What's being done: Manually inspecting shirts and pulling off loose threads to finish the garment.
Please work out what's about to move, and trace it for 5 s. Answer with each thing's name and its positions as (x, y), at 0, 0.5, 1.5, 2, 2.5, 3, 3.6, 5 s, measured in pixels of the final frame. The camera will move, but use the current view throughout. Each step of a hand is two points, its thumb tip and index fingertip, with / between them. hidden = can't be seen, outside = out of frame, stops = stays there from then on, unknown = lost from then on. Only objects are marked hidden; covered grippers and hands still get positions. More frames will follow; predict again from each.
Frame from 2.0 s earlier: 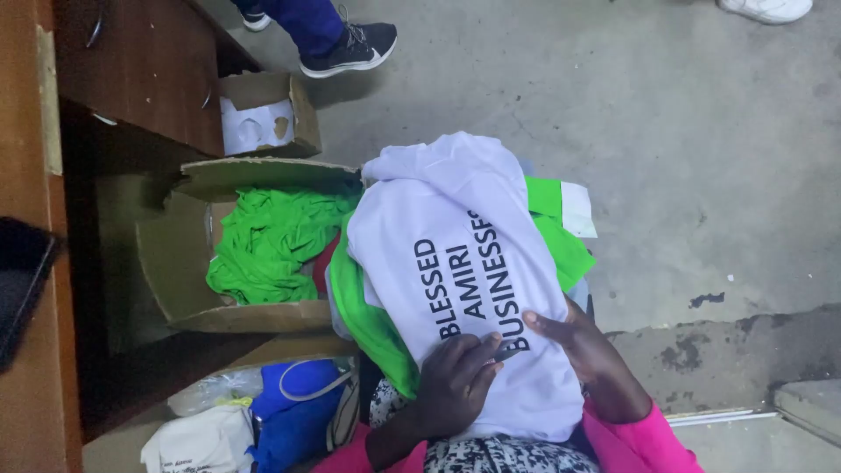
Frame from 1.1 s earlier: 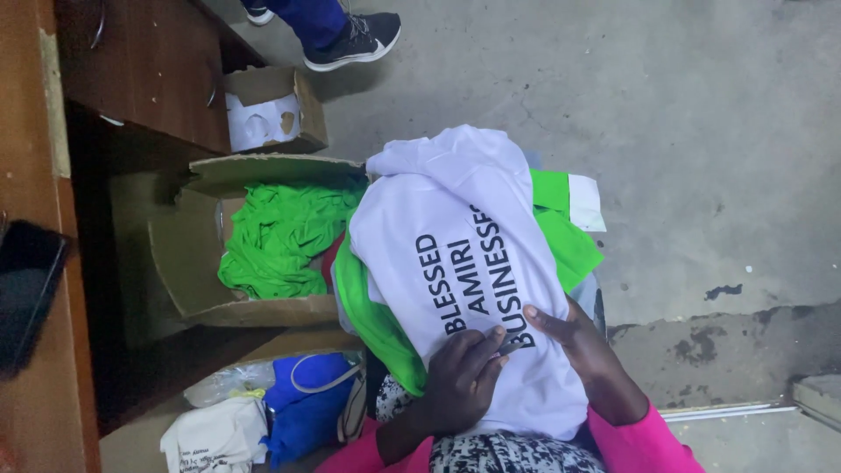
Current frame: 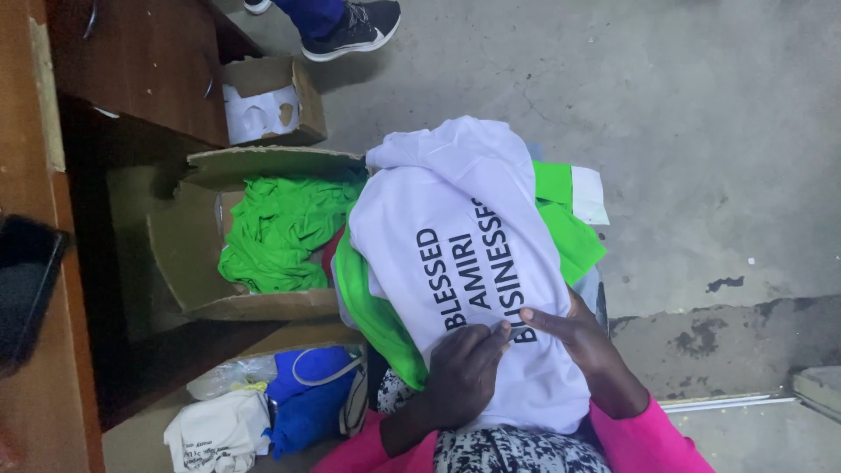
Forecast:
small metal thread snips: (507, 338) (507, 335) (495, 324) (495, 318) (491, 314) (467, 316) (436, 303) (456, 317)
left hand: (500, 346)/(508, 326) (501, 341)/(506, 323) (486, 334)/(488, 307) (487, 325)/(492, 308) (481, 321)/(485, 304) (460, 320)/(477, 300) (430, 314)/(428, 279) (447, 324)/(452, 318)
right hand: (520, 313)/(513, 280) (525, 308)/(524, 272) (525, 312)/(526, 275) (522, 311)/(519, 275) (520, 314)/(515, 277) (520, 314)/(513, 287) (474, 314)/(468, 306) (478, 309)/(479, 318)

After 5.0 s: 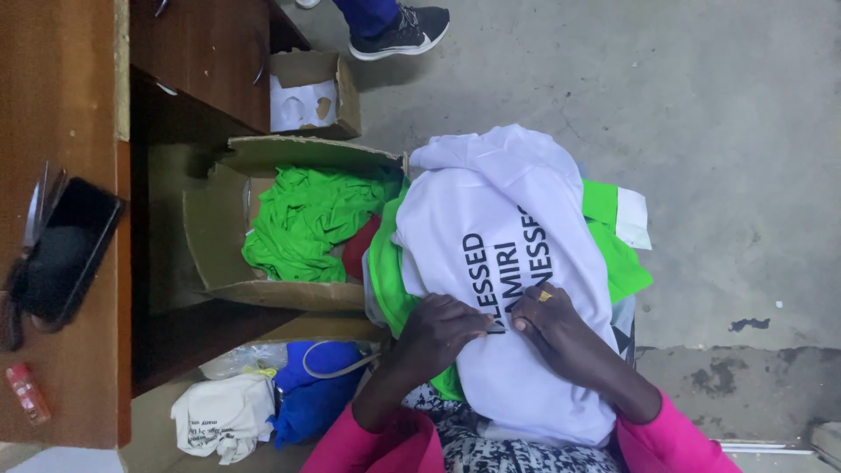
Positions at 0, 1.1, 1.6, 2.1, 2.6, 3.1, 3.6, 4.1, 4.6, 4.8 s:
small metal thread snips: (493, 326) (520, 318) (523, 328) (478, 281) (534, 320) (539, 309) (536, 317) (539, 318) (528, 315) (532, 313)
left hand: (483, 331)/(489, 326) (514, 325)/(515, 306) (509, 312)/(534, 303) (494, 297)/(487, 296) (525, 327)/(533, 299) (529, 318)/(539, 290) (525, 326)/(533, 301) (526, 326)/(535, 299) (524, 319)/(541, 300) (526, 319)/(533, 297)
right hand: (518, 320)/(518, 329) (591, 296)/(619, 267) (569, 298)/(552, 272) (559, 313)/(563, 269) (558, 315)/(566, 279) (556, 316)/(565, 279) (558, 315)/(566, 279) (559, 315)/(562, 277) (569, 303)/(564, 279) (567, 306)/(565, 279)

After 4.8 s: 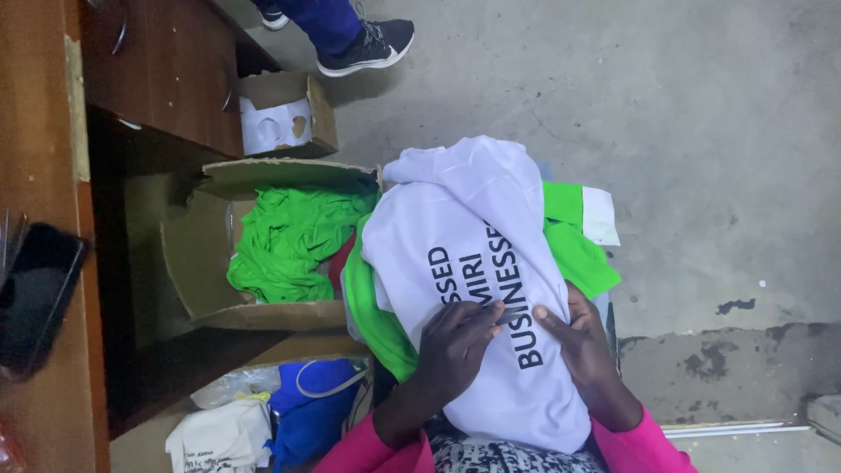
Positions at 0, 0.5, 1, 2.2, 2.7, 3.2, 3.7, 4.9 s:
small metal thread snips: (501, 319) (498, 319) (494, 326) (498, 319) (489, 319) (503, 309) (502, 309) (509, 302)
left hand: (496, 325)/(500, 303) (491, 327)/(495, 299) (483, 331)/(491, 308) (492, 325)/(498, 303) (479, 325)/(484, 303) (482, 321)/(493, 304) (483, 320)/(486, 300) (497, 311)/(502, 286)
right hand: (536, 308)/(534, 281) (536, 309)/(535, 282) (539, 309)/(536, 278) (552, 281)/(514, 271) (520, 290)/(511, 265) (519, 290)/(511, 265) (521, 293)/(514, 263) (538, 285)/(526, 266)

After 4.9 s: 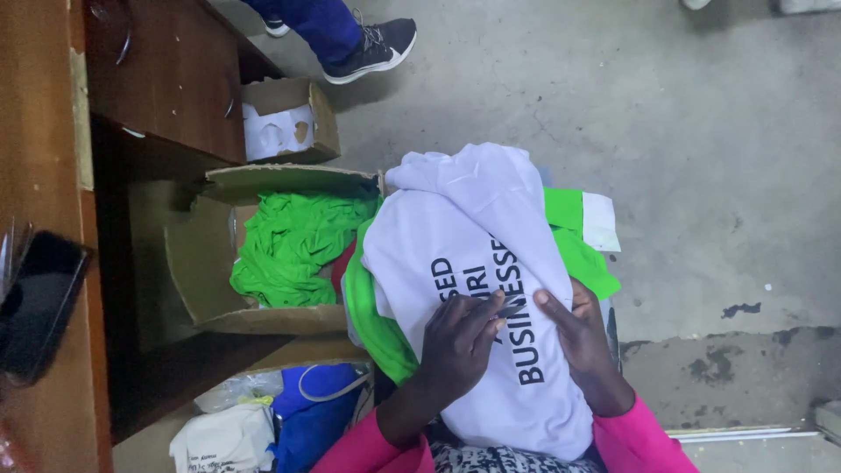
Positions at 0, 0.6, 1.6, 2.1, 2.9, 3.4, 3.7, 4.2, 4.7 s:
small metal thread snips: (507, 310) (506, 310) (509, 301) (515, 324) (512, 346) stops
left hand: (495, 319)/(500, 294) (498, 319)/(500, 293) (492, 311)/(499, 287) (511, 329)/(515, 305) (506, 352)/(507, 325) (501, 352)/(511, 328) (506, 355)/(512, 327) (504, 352)/(511, 325) (499, 347)/(505, 327)
right hand: (536, 293)/(524, 274) (537, 292)/(527, 274) (535, 294)/(526, 278) (551, 276)/(537, 267) (528, 298)/(519, 281) (525, 300)/(522, 276) stops

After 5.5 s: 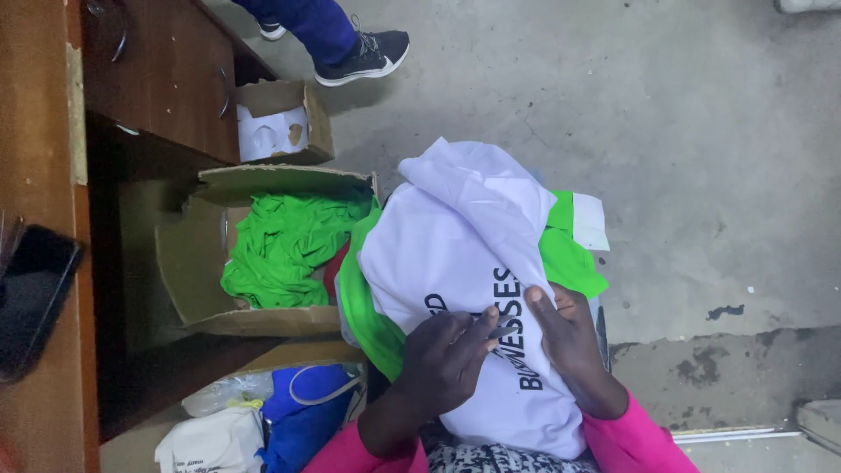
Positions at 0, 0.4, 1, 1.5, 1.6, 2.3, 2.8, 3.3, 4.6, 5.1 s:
small metal thread snips: (497, 330) (497, 330) (493, 324) (494, 325) (494, 325) (496, 321) (495, 321) (492, 317) (531, 338) (537, 347)
left hand: (490, 336)/(494, 310) (487, 337)/(495, 310) (479, 327)/(491, 310) (476, 330)/(491, 313) (477, 329)/(492, 312) (478, 326)/(496, 310) (477, 324)/(493, 309) (482, 323)/(487, 296) (521, 347)/(530, 325) (526, 360)/(541, 338)
right hand: (531, 289)/(517, 306) (531, 287)/(520, 314) (524, 293)/(506, 308) (525, 293)/(518, 317) (524, 292)/(508, 308) (525, 292)/(516, 312) (524, 292)/(523, 319) (533, 299)/(511, 286) (542, 260)/(521, 246) (534, 211)/(544, 240)

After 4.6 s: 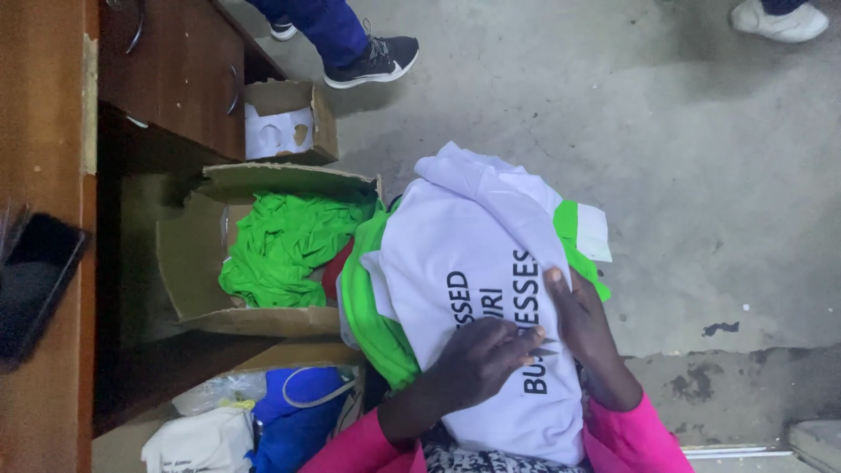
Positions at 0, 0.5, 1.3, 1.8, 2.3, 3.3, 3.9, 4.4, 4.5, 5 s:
small metal thread snips: (539, 347) (543, 356) (505, 287) (509, 286) (504, 286) (510, 286) (506, 284) (476, 287) (474, 287) (490, 303)
left hand: (528, 355)/(539, 333) (532, 368)/(547, 347) (497, 297)/(508, 268) (500, 298)/(511, 267) (496, 294)/(513, 273) (503, 296)/(513, 269) (497, 290)/(511, 268) (473, 302)/(479, 274) (469, 301)/(474, 272) (480, 312)/(491, 289)
right hand: (553, 269)/(530, 255) (545, 221)/(554, 249) (524, 244)/(514, 263) (527, 248)/(521, 266) (525, 250)/(521, 270) (526, 249)/(522, 270) (524, 250)/(521, 271) (475, 311)/(513, 260) (501, 304)/(517, 278) (503, 308)/(513, 258)

